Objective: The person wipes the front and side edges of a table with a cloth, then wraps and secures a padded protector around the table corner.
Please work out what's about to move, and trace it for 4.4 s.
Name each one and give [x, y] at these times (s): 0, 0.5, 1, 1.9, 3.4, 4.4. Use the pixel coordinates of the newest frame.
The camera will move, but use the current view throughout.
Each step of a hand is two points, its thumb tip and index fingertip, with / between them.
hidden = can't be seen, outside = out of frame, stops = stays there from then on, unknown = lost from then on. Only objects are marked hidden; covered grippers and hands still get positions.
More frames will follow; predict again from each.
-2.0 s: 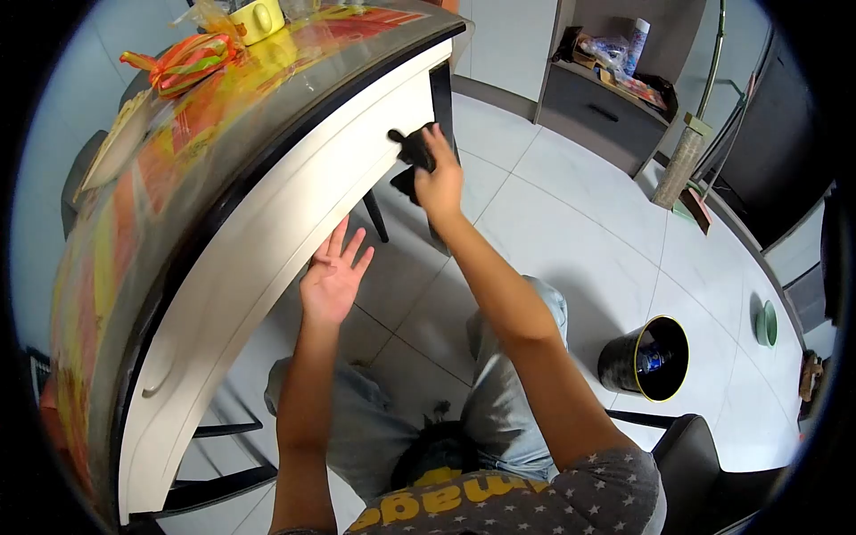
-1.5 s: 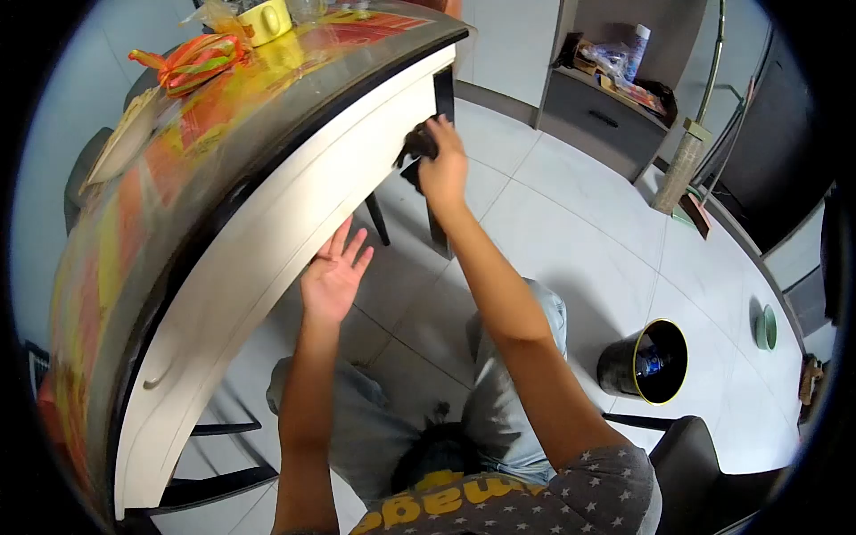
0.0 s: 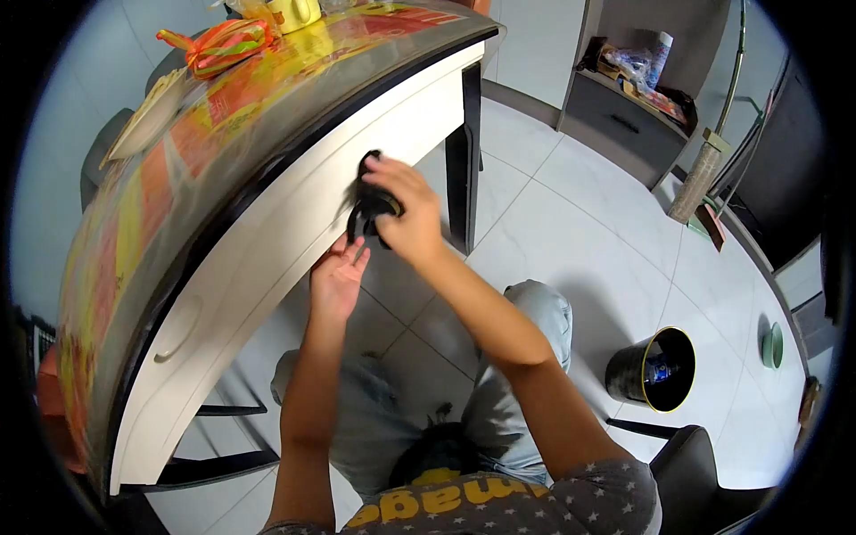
black cloth with yellow trim: [369, 199] [384, 179] [368, 178] [372, 192] [437, 117] [401, 169]
right hand: [392, 208]/[372, 180] [395, 189]/[385, 160] [384, 187]/[372, 158] [387, 197]/[372, 169] [444, 119]/[446, 93] [403, 182]/[409, 144]

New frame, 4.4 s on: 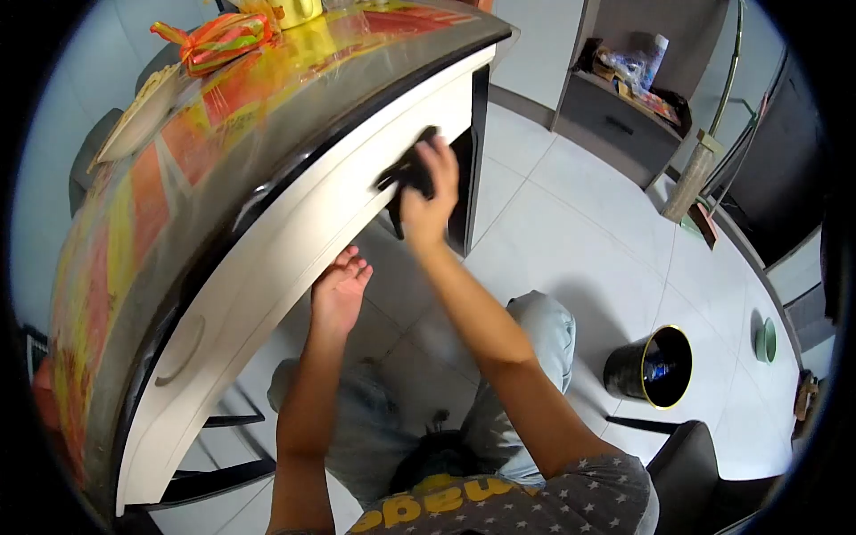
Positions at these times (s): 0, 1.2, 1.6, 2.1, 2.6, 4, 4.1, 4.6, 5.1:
black cloth with yellow trim: [412, 174] [375, 233] [367, 236] [398, 209] [389, 224] [396, 208] [374, 233] [368, 224] [386, 216]
left hand: [347, 270]/[344, 247] [315, 336]/[315, 284] [299, 336]/[298, 284] [301, 329]/[300, 283] stops
right hand: [413, 187]/[421, 147] [389, 239]/[388, 208] [372, 245]/[385, 208] [402, 217]/[413, 183] [396, 236]/[402, 197] [406, 215]/[412, 184] [386, 245]/[387, 210] [380, 235]/[380, 199] [388, 228]/[394, 191]

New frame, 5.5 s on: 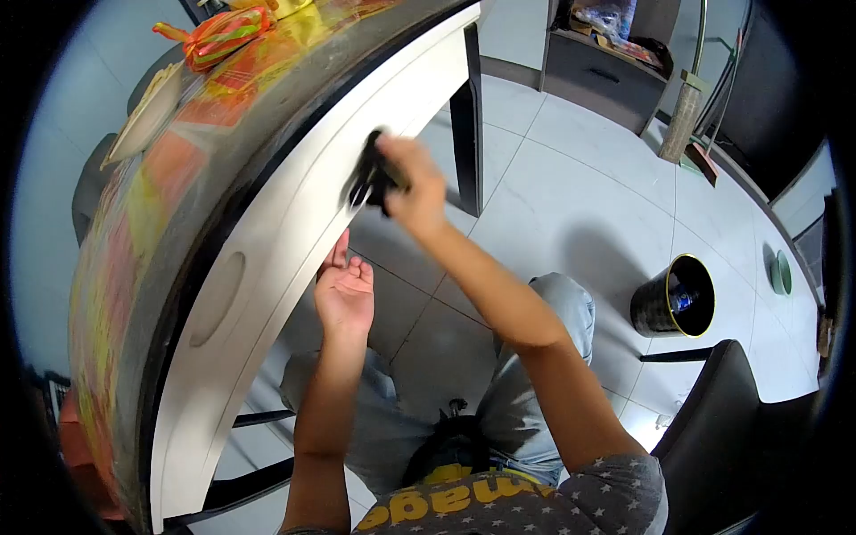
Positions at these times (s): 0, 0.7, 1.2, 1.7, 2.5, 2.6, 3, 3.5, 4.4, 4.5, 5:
black cloth with yellow trim: [373, 177] [391, 124] [344, 180] [474, 65] [363, 151] [322, 208] [442, 97] [471, 37] [467, 48] [461, 52] [436, 74]
left hand: [342, 270]/[332, 238] [327, 286]/[321, 246] [332, 288]/[325, 256] [332, 283]/[330, 250] [321, 308]/[315, 273] [327, 310]/[324, 272] [333, 302]/[332, 265] [338, 279]/[336, 246] [343, 284]/[340, 257] [345, 286]/[342, 259] [369, 274]/[368, 252]
right hand: [396, 182]/[387, 143] [395, 131]/[398, 93] [356, 185]/[343, 146] [471, 59]/[481, 53] [370, 159]/[373, 119] [347, 211]/[328, 168] [445, 105]/[460, 72] [475, 41]/[481, 21] [471, 42]/[485, 25] [463, 50]/[477, 33] [445, 80]/[450, 47]

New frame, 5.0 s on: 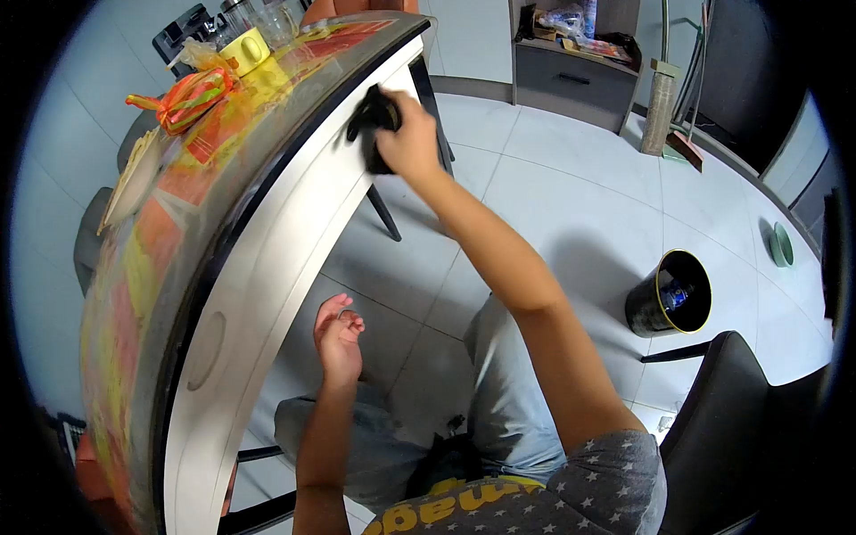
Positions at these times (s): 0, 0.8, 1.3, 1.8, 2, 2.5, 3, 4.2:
black cloth with yellow trim: [376, 122] [375, 118] [369, 136] [391, 100] [360, 140] [370, 129] [297, 261] [335, 176]
left hand: [340, 316]/[339, 295] [354, 311]/[353, 291] [353, 315]/[355, 297] [340, 326]/[341, 309] [334, 334]/[335, 316] [335, 332]/[338, 314] [350, 336]/[352, 315] [321, 355]/[326, 345]
right hand: [385, 125]/[385, 92] [382, 122]/[390, 93] [375, 144]/[378, 111] [391, 100]/[403, 78] [363, 147]/[374, 110] [373, 138]/[386, 96] [310, 263]/[283, 238] [332, 174]/[345, 146]

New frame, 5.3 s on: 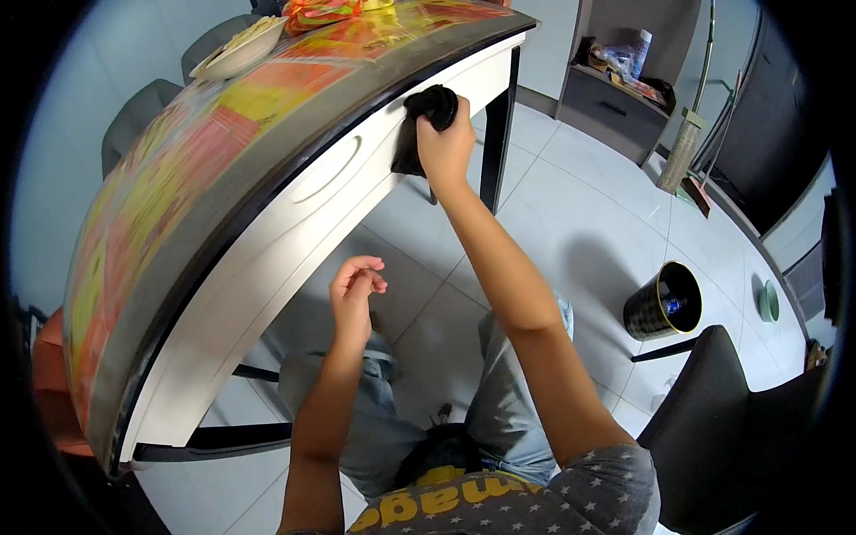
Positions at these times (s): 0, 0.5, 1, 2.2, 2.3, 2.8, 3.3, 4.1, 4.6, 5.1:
black cloth with yellow trim: [425, 118] [334, 250] [469, 102] [391, 169] [365, 208] [421, 133] [388, 199] [356, 223] [393, 163] [462, 163]
left hand: [369, 272]/[376, 262] [362, 303]/[367, 292] [325, 287]/[330, 272] [319, 282]/[313, 257] [320, 285]/[312, 258] [326, 290]/[323, 262] [329, 294]/[324, 272] [329, 286]/[322, 267] [333, 279]/[327, 258] [344, 278]/[339, 258]
right hand: [422, 120]/[443, 97] [353, 255]/[340, 229] [468, 105]/[481, 85] [404, 179]/[404, 134] [383, 218]/[368, 176] [422, 140]/[434, 106] [395, 212]/[397, 171] [357, 224]/[348, 195] [400, 164]/[402, 133] [459, 153]/[466, 155]

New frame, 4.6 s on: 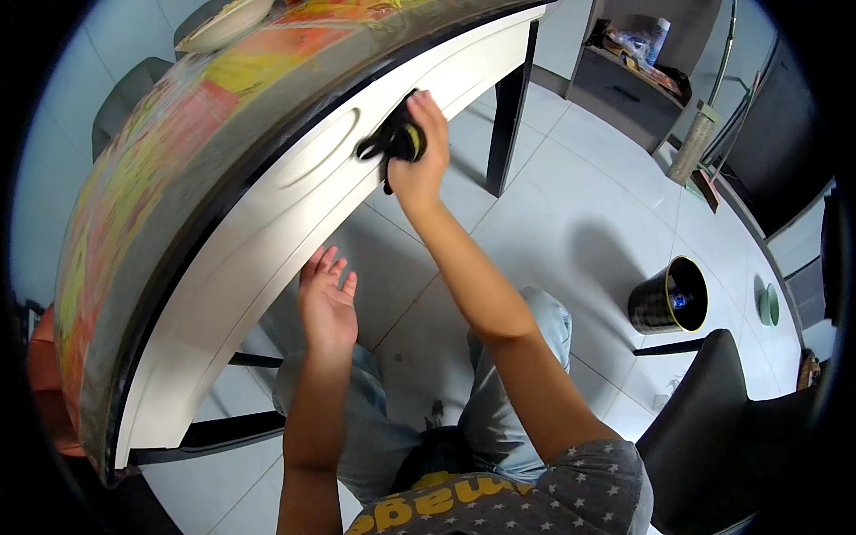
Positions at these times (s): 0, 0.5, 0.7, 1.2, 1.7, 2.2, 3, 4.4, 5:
black cloth with yellow trim: [397, 138] [472, 139] [484, 147] [456, 83] [357, 174] [376, 176] [368, 174] [233, 382] [313, 240]
left hand: [327, 269]/[320, 245] [339, 268]/[334, 244] [333, 265]/[329, 243] [334, 265]/[324, 246] [339, 267]/[327, 249] [331, 275]/[321, 256] [340, 277]/[326, 255] [283, 364]/[273, 340] [268, 372]/[254, 346]
right hand: [406, 139]/[410, 103] [469, 129]/[476, 131] [482, 142]/[492, 133] [446, 89]/[455, 76] [381, 197]/[376, 140] [386, 192]/[389, 142] [389, 180]/[377, 143] [246, 379]/[205, 369] [334, 229]/[307, 208]

